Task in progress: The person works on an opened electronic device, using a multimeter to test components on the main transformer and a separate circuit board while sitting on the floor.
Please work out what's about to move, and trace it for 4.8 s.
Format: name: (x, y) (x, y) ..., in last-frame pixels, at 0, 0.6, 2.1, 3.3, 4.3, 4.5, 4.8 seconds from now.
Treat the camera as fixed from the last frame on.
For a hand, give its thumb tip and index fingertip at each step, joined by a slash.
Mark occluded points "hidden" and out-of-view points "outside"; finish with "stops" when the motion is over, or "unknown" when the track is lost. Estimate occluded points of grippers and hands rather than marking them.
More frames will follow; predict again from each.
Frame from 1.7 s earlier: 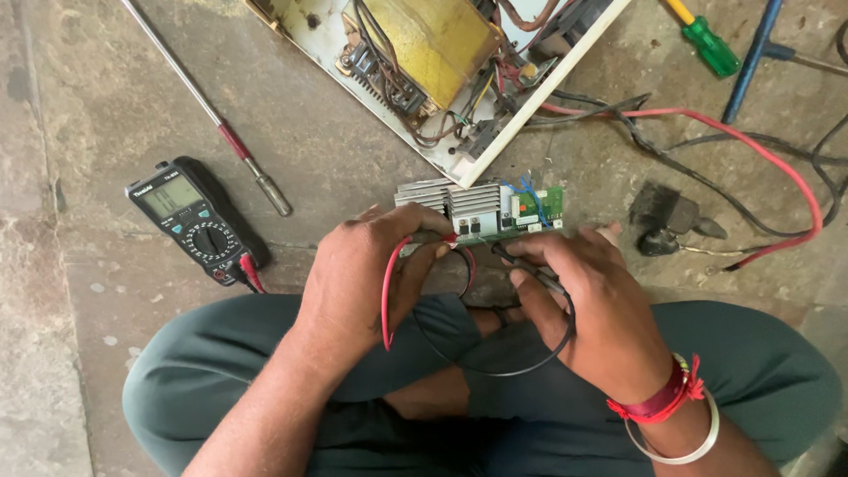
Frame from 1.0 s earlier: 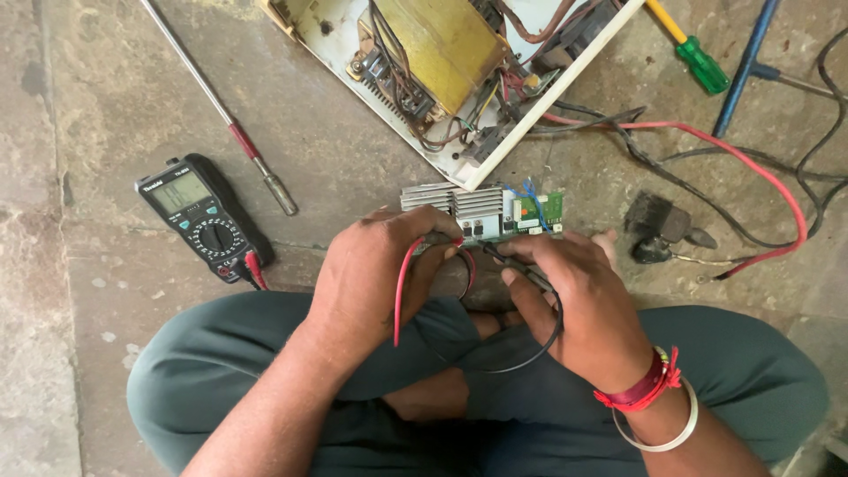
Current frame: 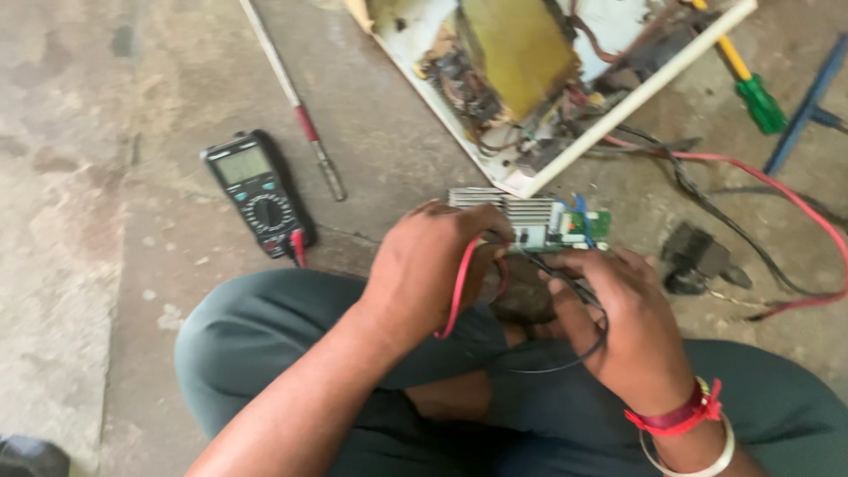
black multimeter probe: (562, 277) (562, 277) (543, 288) stops
left hand: (489, 253)/(500, 234) (482, 251)/(489, 240) (477, 253)/(479, 239) stops
right hand: (555, 287)/(556, 262) (551, 277)/(559, 259) (531, 291)/(538, 272) (533, 289)/(539, 270) (529, 292)/(533, 272) stops

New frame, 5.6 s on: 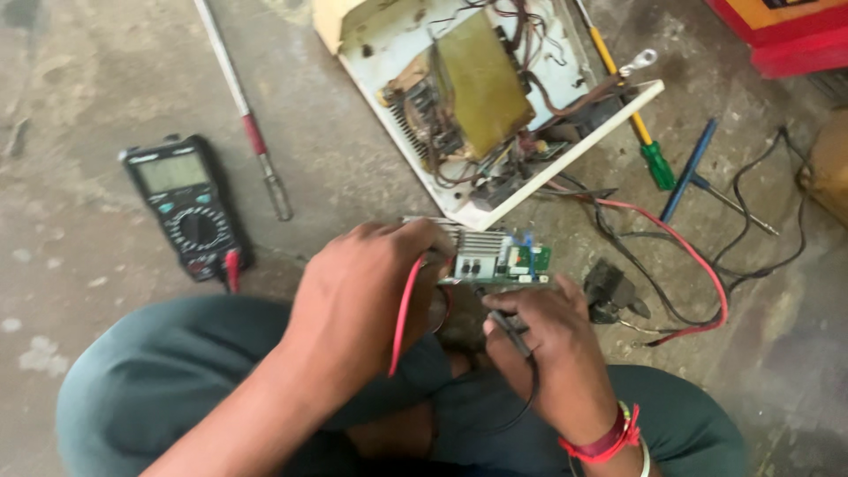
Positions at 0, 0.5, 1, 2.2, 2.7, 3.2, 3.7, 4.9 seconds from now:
red multimeter probe: (431, 257) (448, 317) (443, 385) (552, 311) (505, 307) (504, 307) (505, 306) (526, 301)
black multimeter probe: (507, 331) (460, 375) (494, 375) (457, 297) (425, 292) (429, 289) (430, 293) (459, 293)
left hand: (430, 286)/(436, 257) (449, 330)/(456, 318) (430, 390)/(456, 373) (450, 294)/(494, 266) (448, 282)/(463, 272) (448, 282)/(459, 274) (452, 282)/(463, 275) (453, 293)/(468, 282)
right hand: (490, 329)/(492, 304) (472, 413)/(467, 396) (495, 381)/(488, 347) (568, 358)/(555, 326) (546, 346)/(522, 309) (552, 347)/(523, 308) (549, 345)/(522, 306) (547, 322)/(538, 299)

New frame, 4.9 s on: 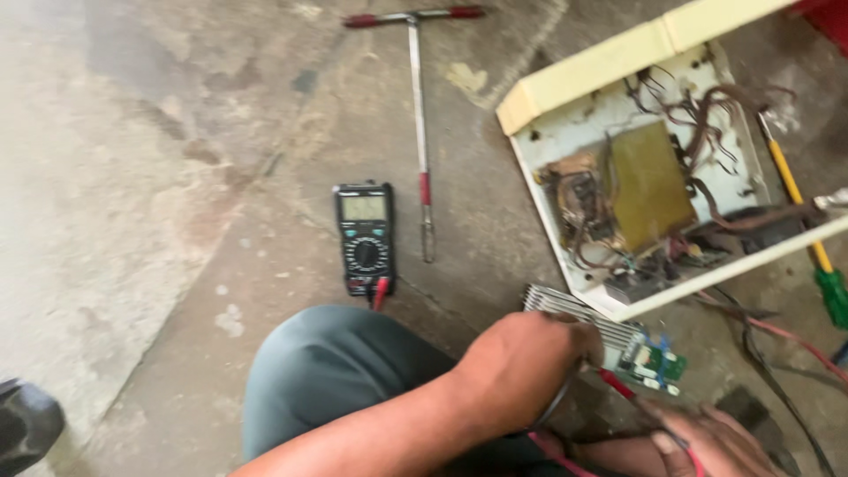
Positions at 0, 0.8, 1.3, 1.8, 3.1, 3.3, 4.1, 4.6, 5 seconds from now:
red multimeter probe: (639, 401) (661, 381) (651, 397) (641, 402) (640, 405) (641, 400) (640, 404) stops
black multimeter probe: (579, 368) (602, 366) (586, 361) (591, 353) (591, 354) (590, 351) (590, 357) stops
left hand: (573, 366)/(590, 360) (589, 370)/(607, 364) (578, 364)/(592, 356) (592, 366)/(605, 363) (591, 367)/(601, 364) (588, 365)/(601, 363) (590, 369)/(598, 369) (591, 375)/(598, 375) (572, 373)/(589, 366)
right hand: (660, 432)/(654, 403) (654, 386)/(657, 363) (643, 406)/(641, 377) (629, 409)/(635, 378) (627, 410)/(630, 379) (628, 407)/(634, 377) (625, 409)/(633, 380) (625, 411)/(631, 382) (627, 416)/(631, 382)

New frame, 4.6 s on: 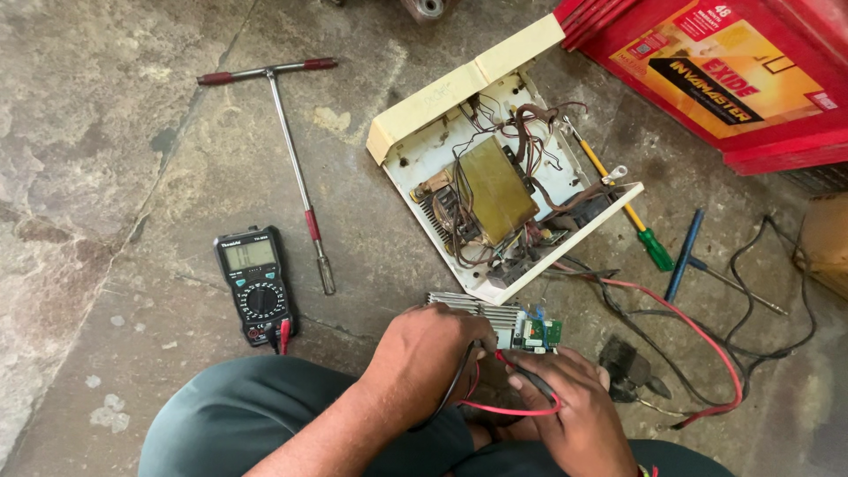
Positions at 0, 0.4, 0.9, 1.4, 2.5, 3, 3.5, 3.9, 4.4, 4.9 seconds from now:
red multimeter probe: (527, 375) (528, 375) (521, 373) (509, 378) (516, 381) (514, 380) (518, 402) (528, 391) (525, 357) (480, 330)
black multimeter probe: (474, 344) (473, 346) (471, 351) (461, 351) (472, 357) (470, 353) (486, 365) (524, 351) (542, 344) (597, 348)
left hand: (477, 356)/(482, 355) (463, 361)/(475, 350) (458, 353)/(462, 350) (449, 354)/(457, 349) (451, 359)/(457, 351) (455, 355)/(463, 346) (497, 386)/(513, 352) (507, 413)/(508, 381) (523, 372)/(534, 349) (467, 355)/(472, 331)
right hand: (516, 382)/(516, 356) (519, 386)/(516, 356) (512, 382)/(508, 356) (501, 387)/(499, 363) (502, 385)/(499, 366) (501, 385)/(499, 366) (509, 398)/(511, 385) (513, 397)/(523, 371) (523, 377)/(530, 355) (593, 364)/(624, 331)

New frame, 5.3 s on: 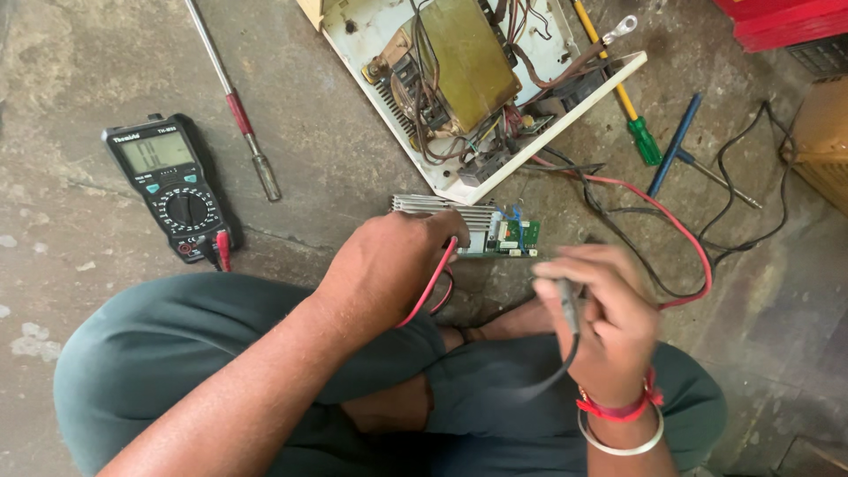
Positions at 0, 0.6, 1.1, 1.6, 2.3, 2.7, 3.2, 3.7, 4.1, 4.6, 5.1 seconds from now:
red multimeter probe: (453, 240) (455, 239) (453, 236) (464, 237) (464, 233) (466, 232) (466, 236) (465, 284) (491, 276) (512, 268) (530, 274)
black multimeter probe: (567, 299) (514, 275) (510, 274) (508, 279) (511, 278) (510, 276) (502, 279) (511, 259) (515, 269) (501, 229) (451, 248)
left hand: (444, 262)/(449, 240) (438, 260)/(445, 239) (440, 255)/(446, 239) (449, 252)/(449, 239) (456, 258)/(449, 238) (454, 257)/(450, 237) (452, 259)/(448, 239) (457, 274)/(460, 265) (480, 290)/(480, 265) (462, 258)/(468, 224) (450, 269)/(449, 258)
right hand: (541, 277)/(549, 265) (488, 272)/(490, 258) (486, 269)/(488, 257) (474, 291)/(482, 270) (480, 298)/(479, 276) (478, 299)/(478, 275) (471, 282)/(477, 271) (489, 258)/(487, 243) (486, 299)/(493, 251) (519, 283)/(528, 252) (500, 273)/(510, 258)

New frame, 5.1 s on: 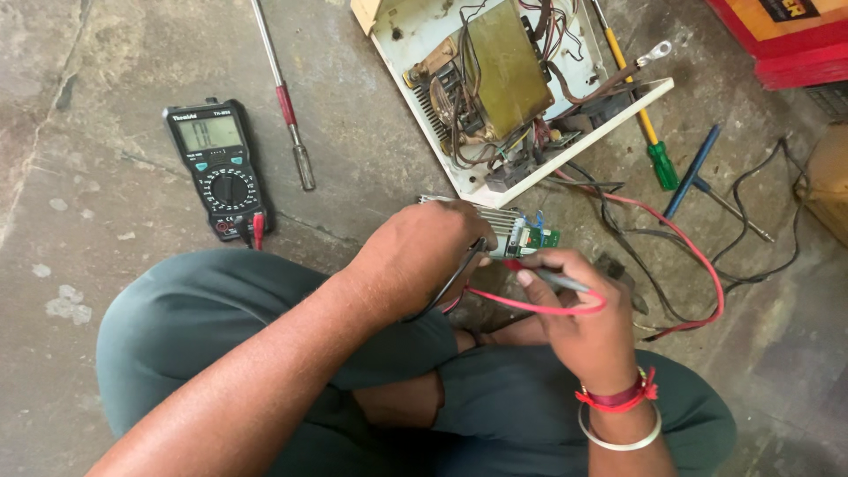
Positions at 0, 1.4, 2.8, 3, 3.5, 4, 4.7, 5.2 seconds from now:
red multimeter probe: (551, 277) (528, 271) stops
left hand: (475, 266)/(474, 256) (463, 256)/(467, 257) stops
right hand: (522, 274)/(532, 261) (505, 268)/(509, 256) (502, 273)/(500, 257) stops

